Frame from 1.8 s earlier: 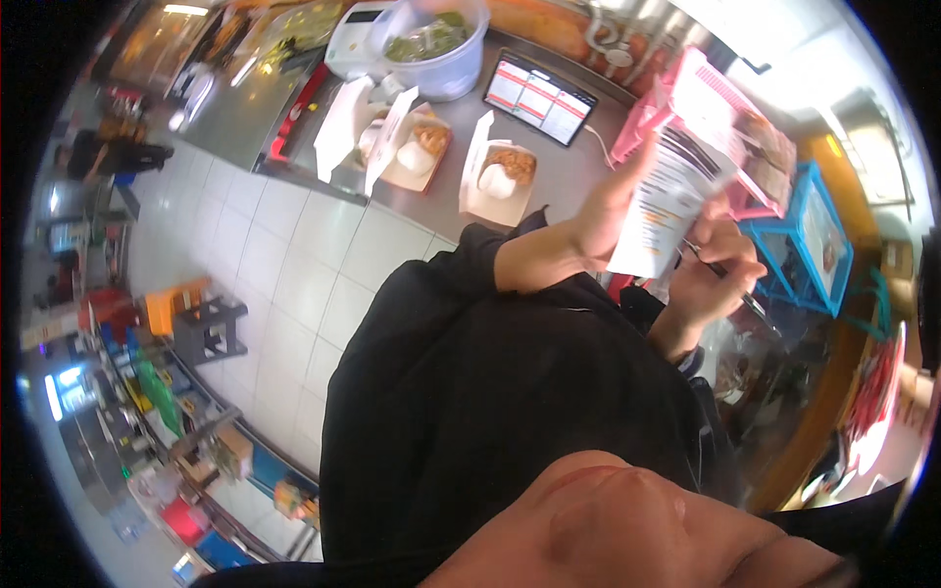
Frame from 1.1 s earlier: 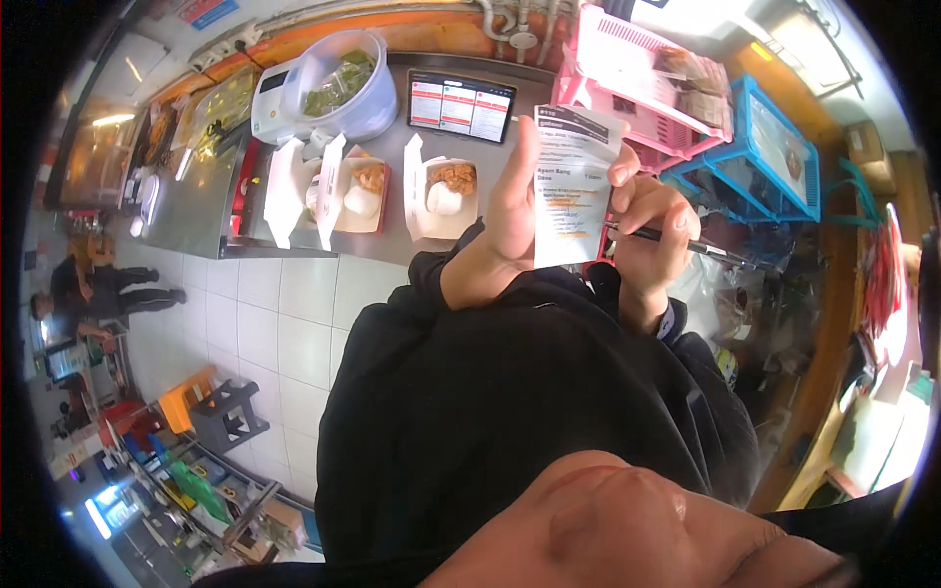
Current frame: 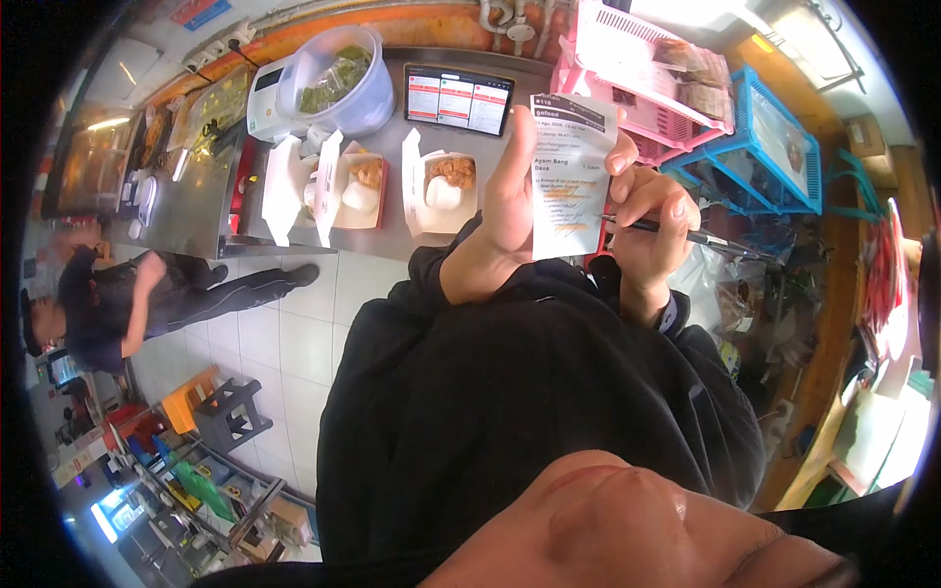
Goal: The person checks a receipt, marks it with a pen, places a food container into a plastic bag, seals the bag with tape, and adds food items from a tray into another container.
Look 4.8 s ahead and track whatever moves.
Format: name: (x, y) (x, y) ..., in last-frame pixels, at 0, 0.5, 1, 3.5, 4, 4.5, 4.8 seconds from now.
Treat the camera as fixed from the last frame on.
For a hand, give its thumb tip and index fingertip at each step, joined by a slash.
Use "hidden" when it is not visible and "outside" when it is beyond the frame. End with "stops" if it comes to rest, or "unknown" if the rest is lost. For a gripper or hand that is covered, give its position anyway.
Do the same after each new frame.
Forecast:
printed paper receipt: (570, 176) (533, 157) (514, 137) (712, 299) (708, 325) (718, 280) (613, 247)
black pen: (679, 232) (707, 238) (617, 211) (757, 361) (753, 372) (754, 363) (697, 297)
left hand: (515, 105)/(618, 105) (465, 97)/(570, 78) (425, 131)/(515, 93) (853, 344)/(864, 262) unknown
right hand: (685, 202)/(625, 217) (731, 241)/(674, 190) (531, 181)/(578, 167) (704, 328)/(728, 335) (707, 345)/(730, 346) (708, 310)/(732, 322) (621, 265)/(651, 261)

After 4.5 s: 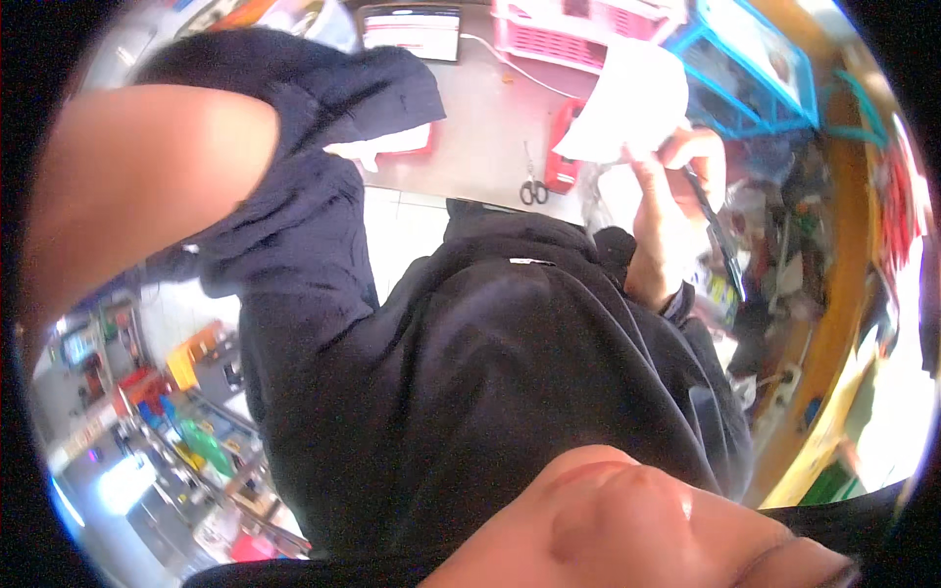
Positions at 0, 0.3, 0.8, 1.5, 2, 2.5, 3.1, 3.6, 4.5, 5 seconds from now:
printed paper receipt: (628, 106) (493, 89) (232, 162) (231, 125) (227, 158) (195, 252) (235, 333) (232, 339) (205, 261) (196, 192)
black pen: (715, 228) (607, 133) (270, 96) (347, 45) (355, 29) (217, 83) (234, 64) (215, 117) (193, 247) (188, 166)
black serving spoon: hidden hidden hidden hidden hidden (190, 94) (190, 94) (181, 87) (173, 266) (164, 179)
right hand: (627, 150)/(665, 162) (508, 109)/(537, 95) (251, 108)/(245, 116) (329, 51)/(331, 63) (339, 39)/(342, 48) (210, 101)/(218, 104) (232, 78)/(243, 71) (220, 63)/(222, 65) (195, 254)/(201, 254) (186, 179)/(188, 181)

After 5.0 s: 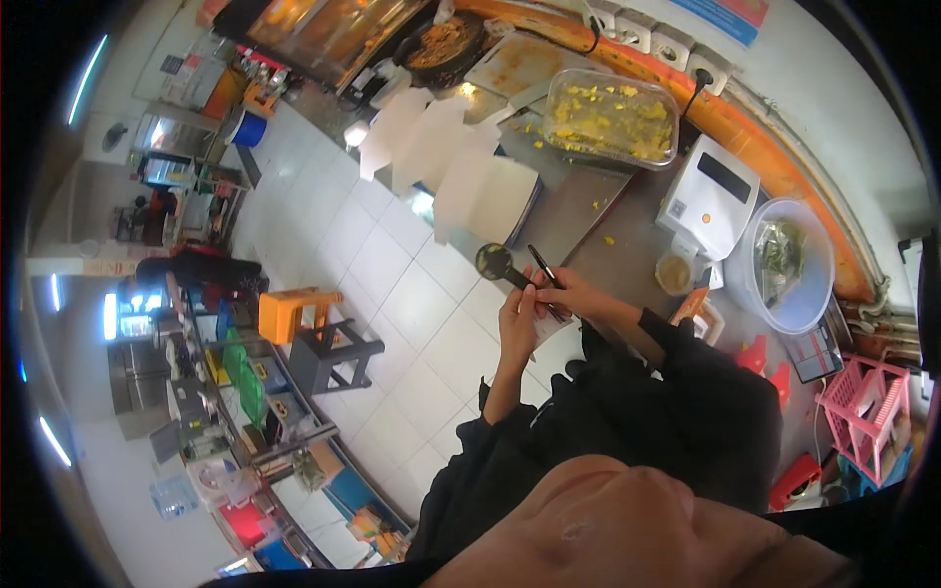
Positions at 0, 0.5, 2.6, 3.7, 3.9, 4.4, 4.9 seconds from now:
printed paper receipt: (544, 329) hidden (570, 217) hidden hidden hidden hidden
black pen: (545, 270) (665, 166) (599, 159) (631, 170) (654, 188) (800, 360) hidden
black serving spoon: (510, 273) (641, 143) (575, 144) (587, 157) (608, 167) (796, 349) (756, 453)
clear food tray lid: (612, 119) (611, 113) (628, 133) (626, 130) (628, 131) (617, 121) (599, 116)
left hand: (531, 286)/(534, 273) (560, 145)/(548, 147) (578, 189)/(574, 166) (573, 179)/(576, 144) (576, 175)/(578, 141) (568, 173)/(565, 138) (553, 163)/(551, 124)
right hand: (537, 294)/(534, 294) (650, 174)/(652, 162) (597, 165)/(603, 176) (622, 168)/(636, 189) (644, 184)/(655, 209) (790, 356)/(778, 384) (738, 456)/(753, 455)

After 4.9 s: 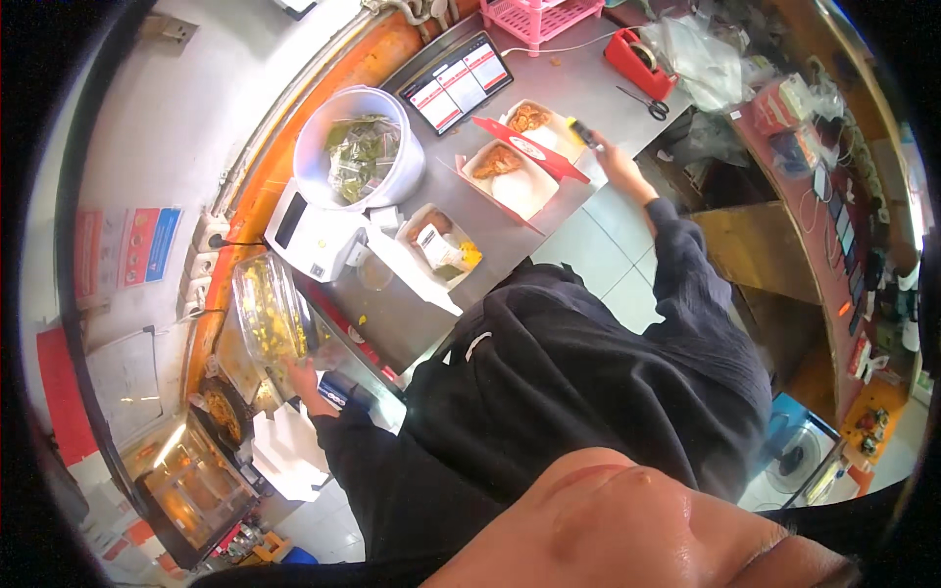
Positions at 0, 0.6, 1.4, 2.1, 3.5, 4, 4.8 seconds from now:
black serving spoon: (584, 134) (558, 96) hidden hidden (281, 327) (286, 345) (294, 345)
clear food tray lid: (273, 313) (270, 316) (258, 322) (262, 334) (253, 355) (254, 348) (255, 344)
left hand: (311, 358)/(281, 355) (303, 344)/(293, 359) (294, 325)/(294, 323) (306, 327)/(302, 331) (314, 351)/(284, 376) (307, 355)/(285, 375) (303, 352)/(276, 370)
right hand: (595, 154)/(596, 131) (584, 112)/(561, 117) (304, 294)/(292, 293) (290, 297)/(285, 289) (297, 308)/(298, 302) (299, 328)/(300, 323) (288, 339)/(300, 329)

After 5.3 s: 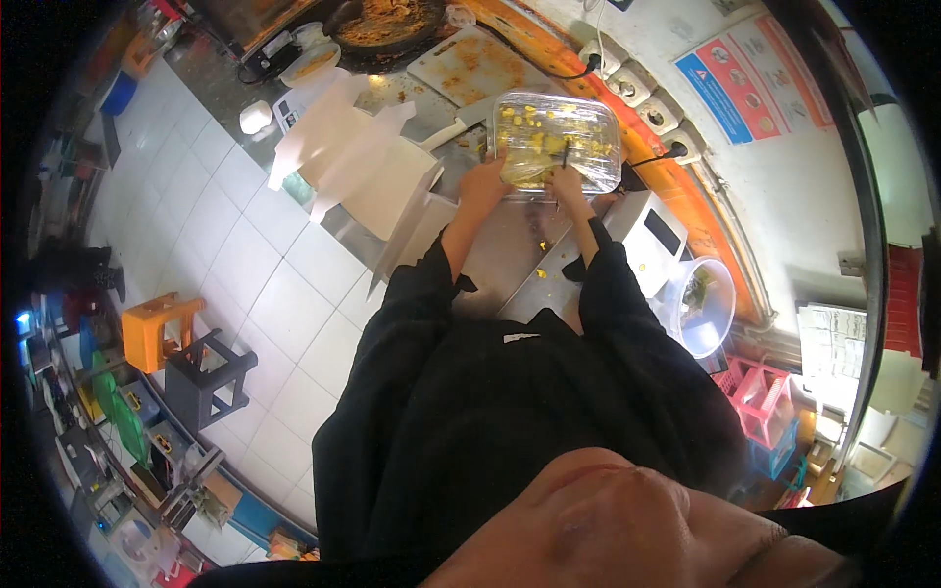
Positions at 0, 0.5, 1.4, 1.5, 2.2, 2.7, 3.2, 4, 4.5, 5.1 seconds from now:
printed paper receipt: hidden hidden hidden hidden (521, 242) (546, 354) (533, 334) hidden hidden hidden
black pen: (565, 156) (553, 158) (530, 164) (533, 170) (679, 320) (651, 422) (639, 369) (592, 228) hidden hidden
black serving spoon: (501, 178) (500, 172) (509, 168) (508, 171) (666, 301) (650, 408) (647, 405) (573, 210) (535, 167) (496, 127)
clear food tray lid: (554, 141) (523, 133) (531, 135) (529, 136) (568, 171) (598, 197) (598, 197) (550, 154) (546, 139) (534, 130)
left hand: (512, 193)/(504, 147) (497, 192)/(478, 149) (498, 190)/(483, 149) (499, 190)/(483, 147) (549, 226)/(537, 185) (570, 337)/(568, 318) (555, 313)/(553, 299) (514, 172)/(497, 161) (512, 169)/(501, 145) (497, 168)/(474, 138)
right hand: (542, 171)/(548, 182) (518, 178)/(516, 172) (519, 181)/(530, 190) (522, 179)/(539, 191) (674, 312)/(667, 341) (647, 416)/(642, 409) (637, 415)/(650, 407) (582, 231)/(583, 215) (540, 181)/(538, 160) (514, 146)/(508, 116)

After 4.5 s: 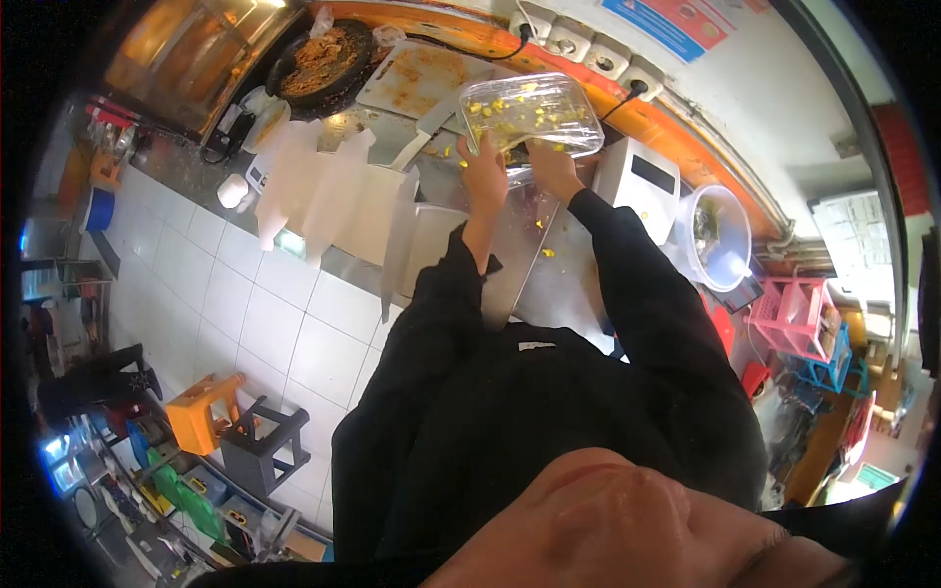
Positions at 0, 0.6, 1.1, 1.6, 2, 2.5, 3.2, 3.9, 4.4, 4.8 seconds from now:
printed paper receipt: hidden hidden hidden hidden hidden hidden (495, 376) (641, 331) (770, 439) (804, 418)
black pen: hidden hidden (536, 138) (609, 187) (747, 342) (699, 280) (594, 179) (689, 325) (784, 451) (806, 449)
black serving spoon: (526, 147) (479, 117) (524, 147) (577, 187) (733, 318) (688, 365) (543, 184) (551, 132) stops
clear food tray lid: (529, 116) (516, 110) (541, 124) (539, 129) (548, 133) stops
left hand: (503, 154)/(485, 133) (489, 157)/(459, 133) (506, 170)/(479, 135) (496, 170)/(472, 137) (525, 330)/(519, 325) (533, 356)/(514, 360) (504, 361)/(488, 359) (635, 293)/(622, 259) (744, 368)/(742, 345) (689, 308)/(677, 296)
right hand: (535, 160)/(529, 139) (501, 132)/(488, 103) (533, 149)/(553, 162) (596, 187)/(608, 204) (738, 336)/(730, 325) (680, 382)/(693, 366) (571, 175)/(556, 176) (666, 347)/(691, 297) (771, 444)/(797, 434) (804, 434)/(825, 425)

